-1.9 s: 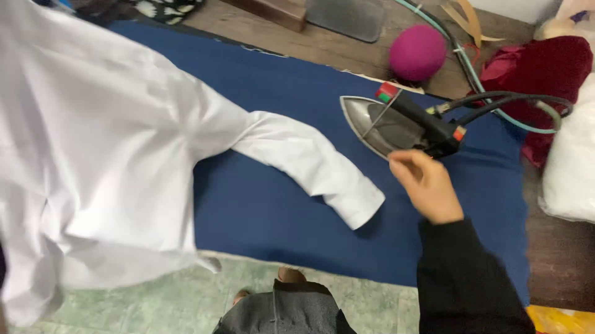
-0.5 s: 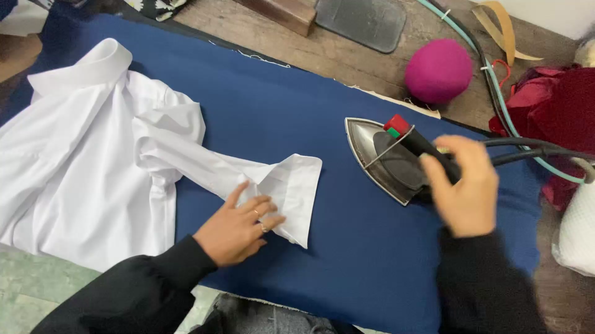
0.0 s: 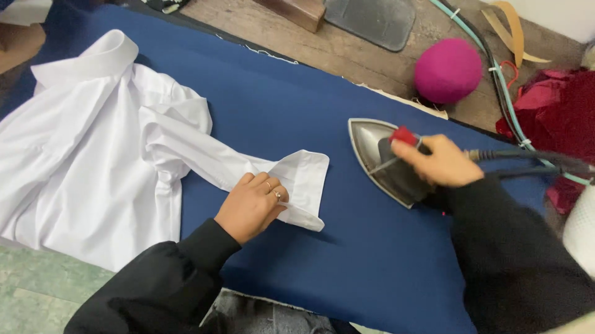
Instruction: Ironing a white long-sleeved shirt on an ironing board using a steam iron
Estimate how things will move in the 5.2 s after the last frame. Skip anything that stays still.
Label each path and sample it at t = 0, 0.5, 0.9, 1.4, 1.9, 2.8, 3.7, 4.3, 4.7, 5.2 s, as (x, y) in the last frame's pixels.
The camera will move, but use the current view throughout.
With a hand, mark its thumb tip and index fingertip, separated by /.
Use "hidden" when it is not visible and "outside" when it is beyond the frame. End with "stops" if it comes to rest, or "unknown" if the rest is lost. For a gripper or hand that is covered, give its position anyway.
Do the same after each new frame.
white long-sleeved shirt: (116, 162) (120, 161) (116, 159) (120, 160) (107, 162) (141, 173) (155, 166) (166, 174) (167, 163) (179, 162)
steam iron with black handle: (407, 165) (356, 209) (352, 187) (345, 230) (359, 202) (463, 174) stops
left hand: (285, 208)/(280, 202) (289, 208)/(285, 199) (276, 194)/(273, 191) (273, 254)/(262, 255) (250, 226)/(259, 199) (124, 91)/(110, 65) (75, 48)/(82, 23) (165, 90)/(165, 73) (150, 62)/(147, 65) (161, 86)/(148, 68)
right hand: (393, 151)/(411, 170) (324, 212)/(352, 210) (324, 179)/(357, 188) (306, 236)/(332, 233) (330, 190)/(356, 201) (330, 170)/(344, 148) (486, 282)/(498, 281) (450, 270)/(470, 252) (483, 307)/(483, 300) (498, 272)/(467, 269)

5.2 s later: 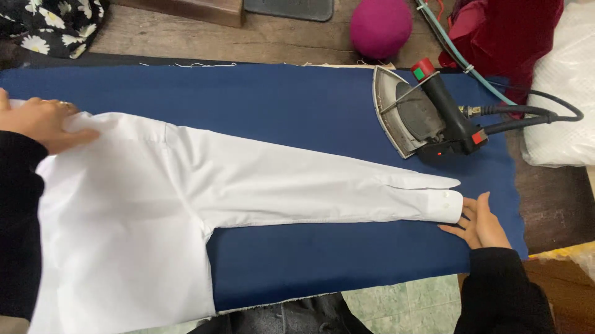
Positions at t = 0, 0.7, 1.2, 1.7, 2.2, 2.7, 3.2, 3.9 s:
white long-sleeved shirt: (153, 204) (141, 199) (143, 195) (146, 193) (138, 192) (145, 198) (128, 204) (160, 210)
left hand: (101, 133)/(78, 118) (219, 238)/(226, 220) (240, 209)/(252, 199) (235, 179)/(247, 163) (246, 172)/(250, 147) (236, 234)/(250, 218) (220, 202)/(223, 190) (130, 122)/(131, 110)
right hand: (482, 190)/(455, 197) (448, 216)/(449, 217) (382, 200)/(378, 192) (372, 208)/(369, 196) (370, 188)/(371, 174) (387, 230)/(386, 221) (367, 212)/(366, 206) (371, 206)/(374, 191)

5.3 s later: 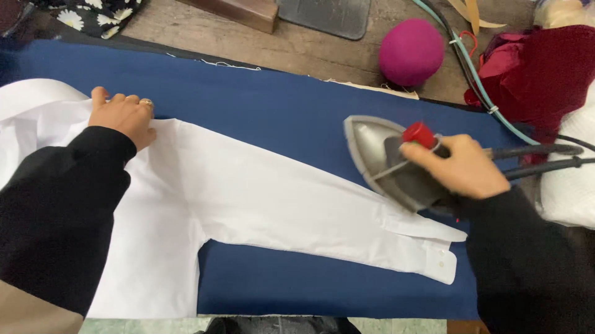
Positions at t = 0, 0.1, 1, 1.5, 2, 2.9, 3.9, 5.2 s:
white long-sleeved shirt: (158, 204) (159, 204) (157, 214) (159, 211) (158, 208) (163, 209) (143, 205) (36, 83)
steam iron with black handle: (414, 167) (387, 189) (299, 203) (243, 192) (353, 234) (231, 211) (432, 155) (433, 164)
left hand: (145, 129)/(140, 119) (144, 128)/(141, 119) (123, 109)/(118, 112) (126, 106)/(114, 107) (121, 107)/(114, 111) (122, 107)/(122, 104) (84, 94)/(75, 100) outside
right hand: (403, 150)/(421, 173) (381, 178)/(393, 187) (267, 195)/(300, 210) (205, 191)/(246, 191) (328, 250)/(358, 248) (193, 212)/(242, 205) (427, 127)/(450, 134) (554, 199)/(559, 188)

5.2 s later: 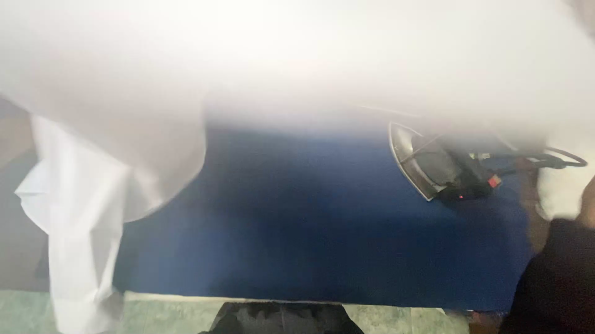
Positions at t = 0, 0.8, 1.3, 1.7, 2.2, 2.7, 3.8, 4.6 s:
white long-sleeved shirt: (158, 93) (237, 165) (232, 140) (248, 161) (233, 165) (227, 180) (218, 188) (218, 179)
steam iron with black handle: (439, 167) (439, 167) (439, 167) (439, 167) (439, 167) (438, 161) (325, 205) (428, 233)
left hand: (76, 162)/(81, 151) (181, 208)/(191, 203) (287, 177)/(285, 167) (342, 227)/(349, 197) (268, 224)/(265, 195) (189, 234)/(171, 235) (183, 237)/(181, 233) (180, 236)/(182, 229)
right hand: (542, 185)/(544, 176) (489, 257)/(490, 243) (481, 232)/(486, 230) (402, 233)/(413, 214) (470, 171)/(487, 156) (426, 136)/(442, 154) (299, 207)/(327, 208) (414, 246)/(429, 237)

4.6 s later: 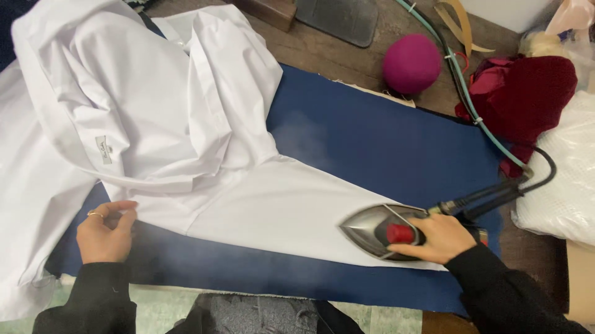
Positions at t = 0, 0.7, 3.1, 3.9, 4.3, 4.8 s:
white long-sleeved shirt: (181, 153) (182, 162) (151, 191) (195, 190) (198, 169) (181, 166)
steam iron with black handle: (404, 235) (435, 172) (425, 154) stops
left hand: (130, 216)/(133, 208) (110, 216)/(114, 205) outside/(23, 6) (211, 150)/(219, 131) (271, 180)/(279, 178) (234, 160)/(241, 144)
right hand: (389, 250)/(405, 240) (426, 158)/(446, 174) (517, 270)/(493, 276) (456, 236)/(450, 234) (412, 219)/(408, 210) (387, 212)/(393, 200)

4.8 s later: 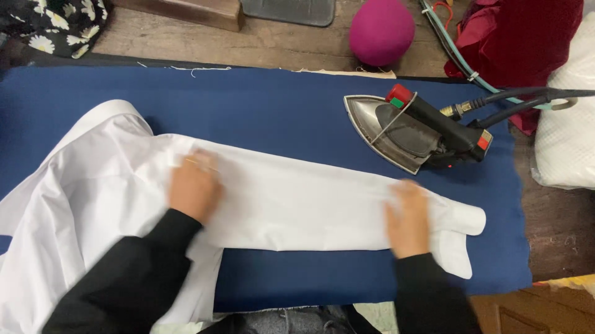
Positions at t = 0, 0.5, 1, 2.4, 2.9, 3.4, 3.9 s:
white long-sleeved shirt: (153, 204) (162, 211) (162, 214) (178, 220) (170, 228) stops
steam iron with black handle: (414, 132) (414, 132) (414, 132) (405, 129) (368, 189) (375, 200) (253, 185)
left hand: (212, 182)/(216, 165) (247, 228)/(254, 210) (235, 225)/(234, 221) (166, 183)/(142, 183) (181, 175)/(152, 187) (165, 173)/(157, 182) (165, 173)/(159, 182)
right hand: (382, 204)/(386, 190) (346, 229)/(347, 220) (330, 237)/(331, 233) (391, 104)/(403, 118) (342, 184)/(370, 180) (339, 194)/(366, 199) (199, 184)/(240, 183)

